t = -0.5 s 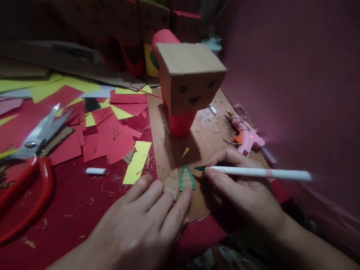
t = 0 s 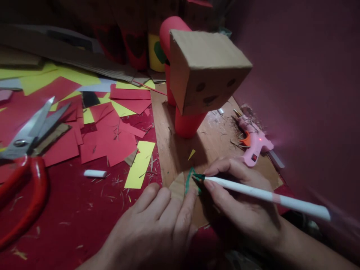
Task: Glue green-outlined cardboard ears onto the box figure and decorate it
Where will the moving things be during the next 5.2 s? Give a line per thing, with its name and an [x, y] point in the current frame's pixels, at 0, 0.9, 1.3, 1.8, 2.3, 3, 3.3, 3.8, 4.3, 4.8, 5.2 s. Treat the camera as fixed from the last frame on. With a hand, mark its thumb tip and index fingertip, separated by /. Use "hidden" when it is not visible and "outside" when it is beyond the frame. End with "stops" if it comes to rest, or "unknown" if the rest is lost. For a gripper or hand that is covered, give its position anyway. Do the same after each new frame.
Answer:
white marker with green tip: [262, 195] [254, 200] [256, 202] [257, 202] [262, 194] [266, 186] [261, 188] [256, 186] [255, 186] [253, 186] [256, 189]
left hand: [191, 213]/[191, 192] [185, 212]/[194, 189] [190, 214]/[195, 191] [191, 212]/[196, 192] [186, 213]/[193, 190] [180, 213]/[193, 193] [178, 213]/[191, 192] [184, 213]/[194, 193] [183, 214]/[197, 189] [187, 214]/[197, 188] [183, 213]/[195, 189]
right hand: [207, 179]/[207, 181] [203, 178]/[201, 186] [202, 181]/[200, 191] [205, 184]/[202, 193] [204, 182]/[205, 189] [209, 175]/[211, 182] [207, 176]/[208, 182] [204, 176]/[205, 181] [203, 173]/[204, 179] [202, 174]/[202, 178] [205, 175]/[206, 182]

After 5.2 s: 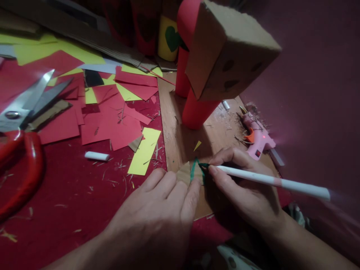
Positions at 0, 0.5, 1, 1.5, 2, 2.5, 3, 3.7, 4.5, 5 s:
white marker with green tip: [265, 179] [270, 181] [265, 179] [278, 176] [271, 179] [266, 178] [275, 186] [229, 180] [243, 179] [274, 203]
green-outlined cardboard ear: [197, 172] [197, 172] [197, 172] [198, 172] [198, 171] [197, 171] [198, 171] [192, 162] [200, 151] [199, 151]
pointed cardboard ear: [183, 173] [183, 173] [183, 173] [183, 173] [183, 173] [183, 173] [183, 173] [184, 177] [185, 182] [188, 180]
left hand: [187, 202]/[199, 180] [191, 203]/[197, 184] [190, 204]/[197, 183] [189, 207]/[198, 182] [190, 205]/[198, 181] [185, 198]/[200, 180] [187, 202]/[202, 179] [184, 182]/[183, 168] [181, 187]/[176, 184] [187, 180]/[185, 173]
right hand: [210, 166]/[212, 172] [213, 167]/[216, 175] [209, 165]/[211, 170] [216, 165]/[222, 175] [212, 168]/[215, 175] [209, 166]/[211, 171] [217, 158]/[214, 158] [208, 163]/[204, 160] [223, 157]/[215, 153] [241, 168]/[232, 157]

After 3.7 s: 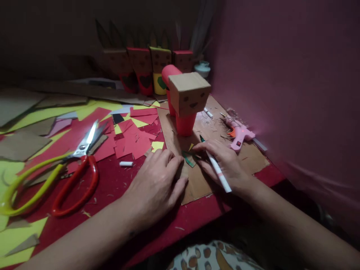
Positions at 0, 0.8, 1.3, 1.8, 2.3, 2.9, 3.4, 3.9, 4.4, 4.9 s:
white marker with green tip: [215, 165] [224, 161] [243, 171] [228, 155] [229, 158] [221, 164] [221, 164] [221, 165] [224, 165] [224, 166]
green-outlined cardboard ear: [189, 160] [192, 150] stops
pointed cardboard ear: [185, 171] [186, 175] [188, 172] [189, 174] [191, 175] [191, 170] stops
left hand: [184, 172]/[184, 165] [183, 178]/[180, 177] [186, 171]/[185, 168] [189, 176]/[183, 180] [190, 180]/[188, 185] [198, 198]/[203, 183] [190, 196]/[195, 180] [190, 196]/[196, 178] stops
right hand: [200, 157]/[194, 154] [207, 149]/[199, 147] [214, 152]/[209, 147] [201, 163]/[204, 157] [199, 160]/[202, 161] [195, 166]/[196, 166] [194, 164]/[196, 166] stops

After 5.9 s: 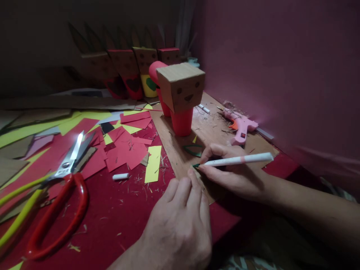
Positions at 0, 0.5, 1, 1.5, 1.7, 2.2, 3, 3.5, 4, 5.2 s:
white marker with green tip: [233, 160] [238, 159] [236, 160] [237, 158] [235, 158] [234, 157] [238, 156] [232, 146] [233, 150] [231, 151]

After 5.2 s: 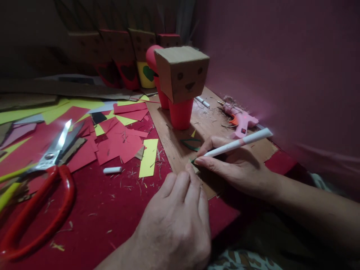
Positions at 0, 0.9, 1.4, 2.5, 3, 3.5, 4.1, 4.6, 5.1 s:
right hand: [194, 158]/[199, 163] [196, 157]/[200, 163] [193, 157]/[197, 161] [195, 156]/[197, 161] [194, 156]/[196, 161] [199, 158]/[204, 165] [199, 159]/[204, 166] [202, 158]/[210, 168] [202, 158]/[211, 169]

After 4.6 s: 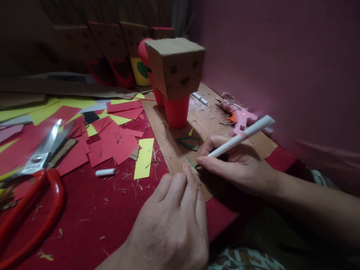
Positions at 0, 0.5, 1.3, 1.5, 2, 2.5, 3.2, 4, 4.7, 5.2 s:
left hand: [197, 203]/[198, 177] [199, 202]/[200, 177] [196, 204]/[198, 177] [198, 204]/[198, 178] [198, 202]/[198, 178] [199, 205]/[198, 180] [199, 201]/[199, 178] [206, 204]/[207, 178] [200, 203]/[199, 180] [194, 204]/[197, 177]
right hand: [199, 158]/[208, 168] [200, 158]/[209, 169] [201, 159]/[210, 169] [200, 159]/[207, 168] [199, 158]/[206, 168] [201, 159]/[214, 169] [200, 160]/[202, 166] [204, 163]/[216, 169] [202, 162]/[211, 170] [202, 164]/[210, 172]

